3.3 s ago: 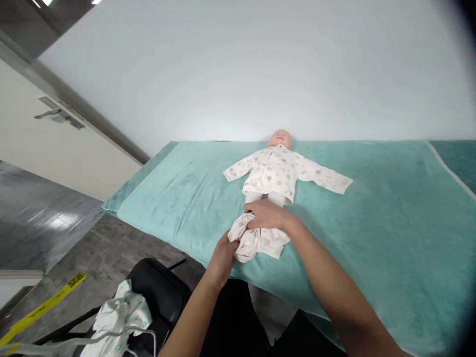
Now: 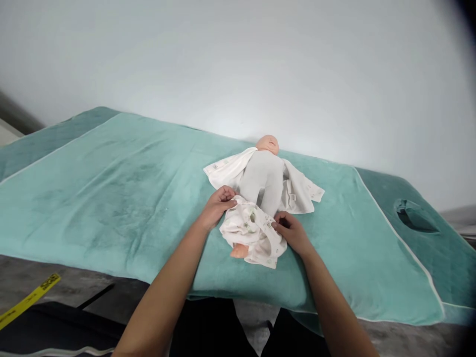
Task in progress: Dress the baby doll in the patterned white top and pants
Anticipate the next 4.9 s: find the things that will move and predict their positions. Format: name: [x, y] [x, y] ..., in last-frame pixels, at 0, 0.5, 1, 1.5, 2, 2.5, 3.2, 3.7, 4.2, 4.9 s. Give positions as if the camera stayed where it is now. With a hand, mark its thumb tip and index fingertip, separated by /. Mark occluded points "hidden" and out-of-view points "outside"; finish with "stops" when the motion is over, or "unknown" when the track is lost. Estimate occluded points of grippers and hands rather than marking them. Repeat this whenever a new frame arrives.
patterned white baby pants: [253, 231] [253, 235] [253, 230] [255, 230] [252, 223] [251, 221] [256, 216] [257, 220] [260, 219] [258, 212]
left hand: [238, 204]/[234, 198] [243, 217]/[248, 209] [243, 210]/[244, 206] [238, 218]/[237, 215] [240, 185]/[238, 184] [247, 175]/[250, 168] [246, 172]/[248, 173] [252, 181]/[255, 176] [251, 172]/[252, 171] [245, 159]/[244, 163]
right hand: [272, 224]/[275, 223] [269, 223]/[271, 224] [277, 206]/[275, 190] [277, 207]/[279, 185] [281, 201]/[279, 187] [285, 194]/[280, 186] [281, 172]/[279, 172] [280, 184]/[277, 178] [283, 179]/[279, 175] [279, 163]/[276, 166]

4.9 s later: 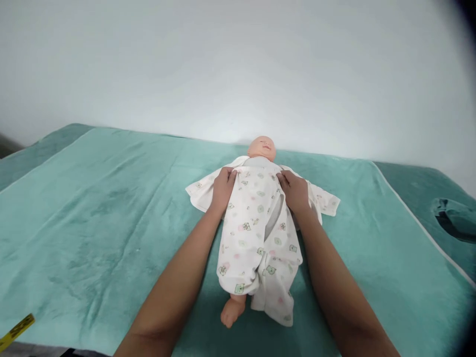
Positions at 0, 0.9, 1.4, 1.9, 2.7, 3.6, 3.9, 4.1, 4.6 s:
patterned white baby pants: [258, 236] [260, 234] [259, 234] [257, 233] [258, 230] [259, 234] [261, 229] [259, 221] [254, 243]
left hand: [236, 171]/[236, 175] [234, 180]/[238, 180] [243, 197]/[247, 189] [246, 183]/[244, 181] [240, 174]/[237, 179] [229, 227]/[232, 227] [219, 281]/[220, 276] [229, 280]/[230, 268] [209, 310]/[213, 298]
right hand: [279, 173]/[276, 176] [282, 187]/[279, 186] [281, 193]/[280, 191] [283, 186]/[286, 184] [261, 168]/[264, 169] [299, 273]/[300, 260] [262, 298]/[255, 286] [256, 291]/[250, 288] [244, 334]/[241, 322]

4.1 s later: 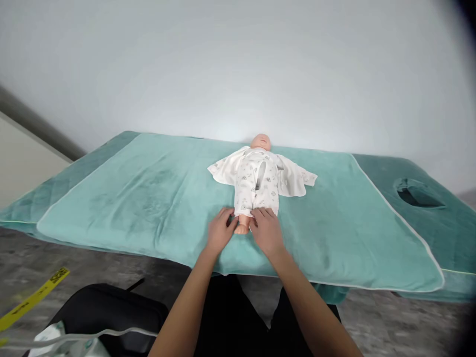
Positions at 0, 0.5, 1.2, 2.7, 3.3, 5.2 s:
patterned white baby pants: [256, 183] [252, 190] [254, 192] [259, 221] stops
left hand: [236, 218]/[237, 213] [225, 227]/[227, 221] [251, 240]/[255, 237] [246, 190]/[247, 191] [221, 180]/[217, 177] [162, 295]/[158, 291]
right hand: [253, 220]/[250, 219] [245, 233]/[244, 229] [266, 245]/[263, 245] [276, 193]/[273, 185] [317, 193]/[314, 189] [283, 177]/[286, 186]

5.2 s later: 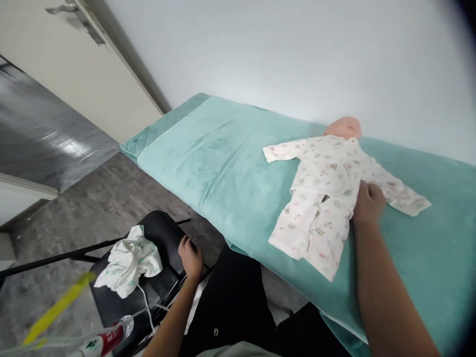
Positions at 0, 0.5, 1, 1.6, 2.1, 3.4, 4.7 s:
patterned white baby top: [331, 169] [331, 169] [331, 169] [325, 176] [324, 177] [322, 176] [322, 169]
left hand: [199, 242]/[197, 237] [193, 247]/[192, 244] [256, 173]/[252, 160] [339, 132]/[336, 139] [347, 132]/[347, 135] [344, 139]/[352, 131] [345, 140]/[343, 143]
right hand: [365, 182]/[365, 197] [369, 178]/[364, 190] [368, 157]/[366, 158] [358, 131]/[353, 140] [352, 132]/[350, 136] [350, 144]/[346, 143] [337, 152]/[344, 152]

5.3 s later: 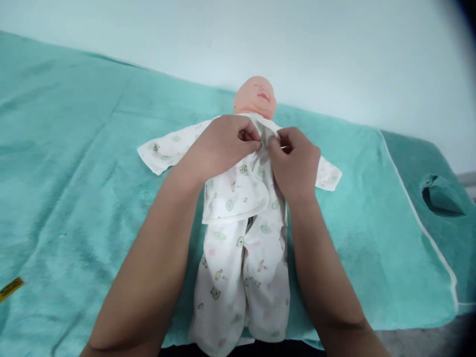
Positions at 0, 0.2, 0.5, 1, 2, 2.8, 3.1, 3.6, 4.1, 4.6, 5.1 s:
left hand: [260, 143]/[258, 147] [263, 132]/[262, 138] [269, 131]/[267, 136] [268, 130]/[265, 136] [264, 135]/[264, 137] [265, 133]/[264, 124] [265, 135]/[265, 125] [262, 137]/[266, 126] [249, 135]/[265, 135] [243, 167]/[253, 166] [252, 176]/[250, 175]
right hand: [277, 138]/[274, 142] [280, 136]/[273, 143] [276, 138]/[273, 137] [283, 134]/[272, 139] [265, 144]/[270, 135] [267, 143]/[271, 137] [268, 143]/[270, 138] [267, 145]/[270, 138] [267, 144]/[267, 139] [249, 190]/[260, 179] [278, 169]/[272, 177]

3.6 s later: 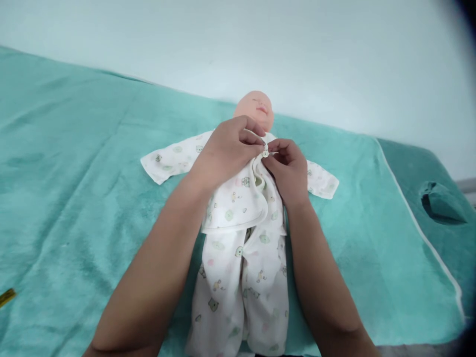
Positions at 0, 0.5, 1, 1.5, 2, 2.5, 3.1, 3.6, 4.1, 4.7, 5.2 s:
patterned white baby top: [247, 185] [248, 182] [249, 177] [251, 177] [249, 178] [246, 179] [247, 180] [247, 179] [247, 178] [248, 179] [255, 187]
left hand: [261, 149]/[264, 139] [248, 146]/[264, 147] [242, 178]/[252, 177] [251, 186]/[249, 185] [257, 182]/[252, 185] [255, 180]/[247, 185] [258, 182]/[249, 185] [255, 188]/[252, 187] [249, 186]/[251, 173] [252, 188]/[253, 179] [238, 237]/[243, 219]
right hand: [266, 157]/[268, 149] [265, 155]/[265, 151] [248, 200]/[258, 189] [275, 180]/[270, 188] [266, 186]/[266, 183] [262, 188]/[259, 188] [260, 188]/[261, 181] [252, 192]/[255, 182] [257, 187]/[255, 177] [260, 186]/[260, 177] [261, 230]/[258, 219]

